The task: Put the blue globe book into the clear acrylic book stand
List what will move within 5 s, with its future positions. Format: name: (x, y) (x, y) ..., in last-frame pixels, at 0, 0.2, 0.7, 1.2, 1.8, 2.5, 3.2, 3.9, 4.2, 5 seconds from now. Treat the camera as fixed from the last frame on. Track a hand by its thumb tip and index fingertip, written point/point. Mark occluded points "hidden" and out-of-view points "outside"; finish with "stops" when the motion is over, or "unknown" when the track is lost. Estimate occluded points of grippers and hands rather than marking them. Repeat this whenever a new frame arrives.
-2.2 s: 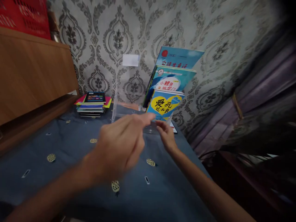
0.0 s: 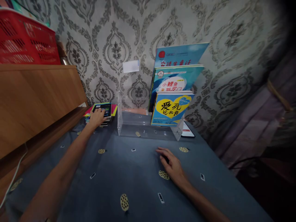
blue globe book: (102, 110) (101, 112) (98, 140) (99, 161) (150, 171) (153, 172) (152, 170) (150, 169) (151, 169) (155, 171)
left hand: (107, 117)/(105, 111) (103, 118)/(104, 114) (102, 150)/(104, 140) (104, 153)/(102, 143) (150, 161)/(145, 150) (146, 154)/(145, 147) (142, 149)/(143, 145) (154, 158)/(157, 151) (159, 164)/(164, 159) (164, 183)/(172, 182)
right hand: (160, 155)/(154, 152) (160, 156)/(153, 152) (159, 158)/(152, 154) (159, 158)/(152, 154) (166, 155)/(159, 149) (149, 159)/(143, 151) (157, 152)/(152, 144) (162, 145)/(154, 140) (162, 146)/(154, 141) (158, 154)/(153, 144)

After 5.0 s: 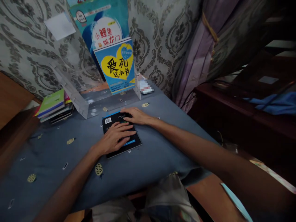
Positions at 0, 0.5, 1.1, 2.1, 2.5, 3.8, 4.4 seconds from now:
blue globe book: (121, 133) (121, 133) (121, 133) (120, 138) (123, 149) (111, 122) (118, 128)
left hand: (129, 138)/(136, 134) (134, 148)/(141, 141) (123, 150)/(128, 136) (114, 176)/(110, 151) (116, 192)/(111, 167) (90, 115)/(86, 110) (101, 122)/(103, 120)
right hand: (124, 118)/(118, 112) (123, 120)/(119, 112) (122, 120)/(118, 114) (123, 123)/(118, 119) (126, 132)/(120, 125) (125, 124)/(128, 125) (130, 128)/(132, 128)

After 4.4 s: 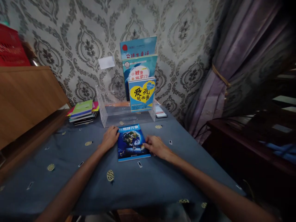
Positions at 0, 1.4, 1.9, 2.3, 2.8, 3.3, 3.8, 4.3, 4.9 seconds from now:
blue globe book: (132, 142) (133, 143) (132, 143) (132, 143) (132, 143) (132, 144) (132, 143) (132, 143) (121, 147)
left hand: (118, 133)/(120, 131) (118, 133)/(121, 129) (119, 133)/(121, 130) (115, 126)/(120, 126) (131, 127)/(134, 127) (132, 127)/(134, 125) (130, 126)/(133, 123) (131, 127)/(134, 124) (138, 138)/(134, 134)
right hand: (144, 144)/(145, 144) (138, 129)/(133, 125) (140, 133)/(136, 130) (140, 134)/(137, 131) (140, 134)/(137, 131) (142, 132)/(142, 132) (141, 133)/(139, 129) (141, 134)/(140, 133) (143, 131)/(142, 135)

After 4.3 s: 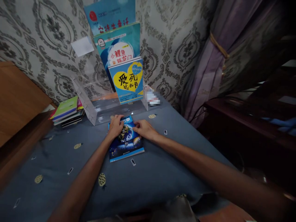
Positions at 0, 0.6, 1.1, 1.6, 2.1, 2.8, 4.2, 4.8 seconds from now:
blue globe book: (125, 139) (112, 145) (113, 145) (113, 146) (116, 142) stops
left hand: (122, 121)/(125, 117) (130, 133)/(125, 129) (126, 129)/(124, 134) (121, 141)/(126, 138) (113, 163)/(120, 149) (123, 159)/(124, 149) (105, 143)/(108, 135) (103, 143)/(108, 137)
right hand: (133, 128)/(132, 127) (134, 125)/(132, 129) (138, 120)/(132, 116) (131, 130)/(125, 124) (132, 130)/(126, 126) (135, 158)/(127, 157) (136, 162)/(130, 162) (135, 163)/(130, 163)

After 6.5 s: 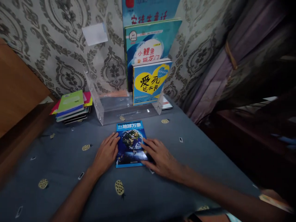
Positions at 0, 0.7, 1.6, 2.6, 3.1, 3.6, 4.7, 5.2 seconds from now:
blue globe book: (131, 144) (129, 144) (130, 142) (130, 143) (133, 143) (142, 135) (151, 134) (158, 87)
left hand: (116, 145)/(121, 138) (116, 147)/(117, 140) (120, 136)/(119, 136) (121, 140)/(116, 131) (118, 127)/(119, 128) (122, 116)/(128, 120) (139, 142)/(132, 147) (139, 96)/(137, 91)
right hand: (142, 160)/(138, 145) (142, 164)/(137, 154) (137, 128)/(132, 124) (140, 141)/(135, 132) (142, 137)/(141, 124) (158, 121)/(145, 126) (173, 130)/(164, 127) unknown

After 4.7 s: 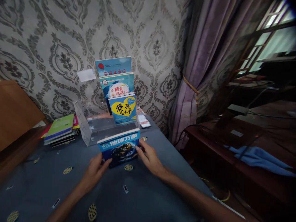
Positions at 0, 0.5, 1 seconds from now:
blue globe book: (121, 150) (125, 113) (128, 119)
left hand: (111, 158)/(106, 163) (112, 120)/(111, 116) (117, 123)/(117, 120)

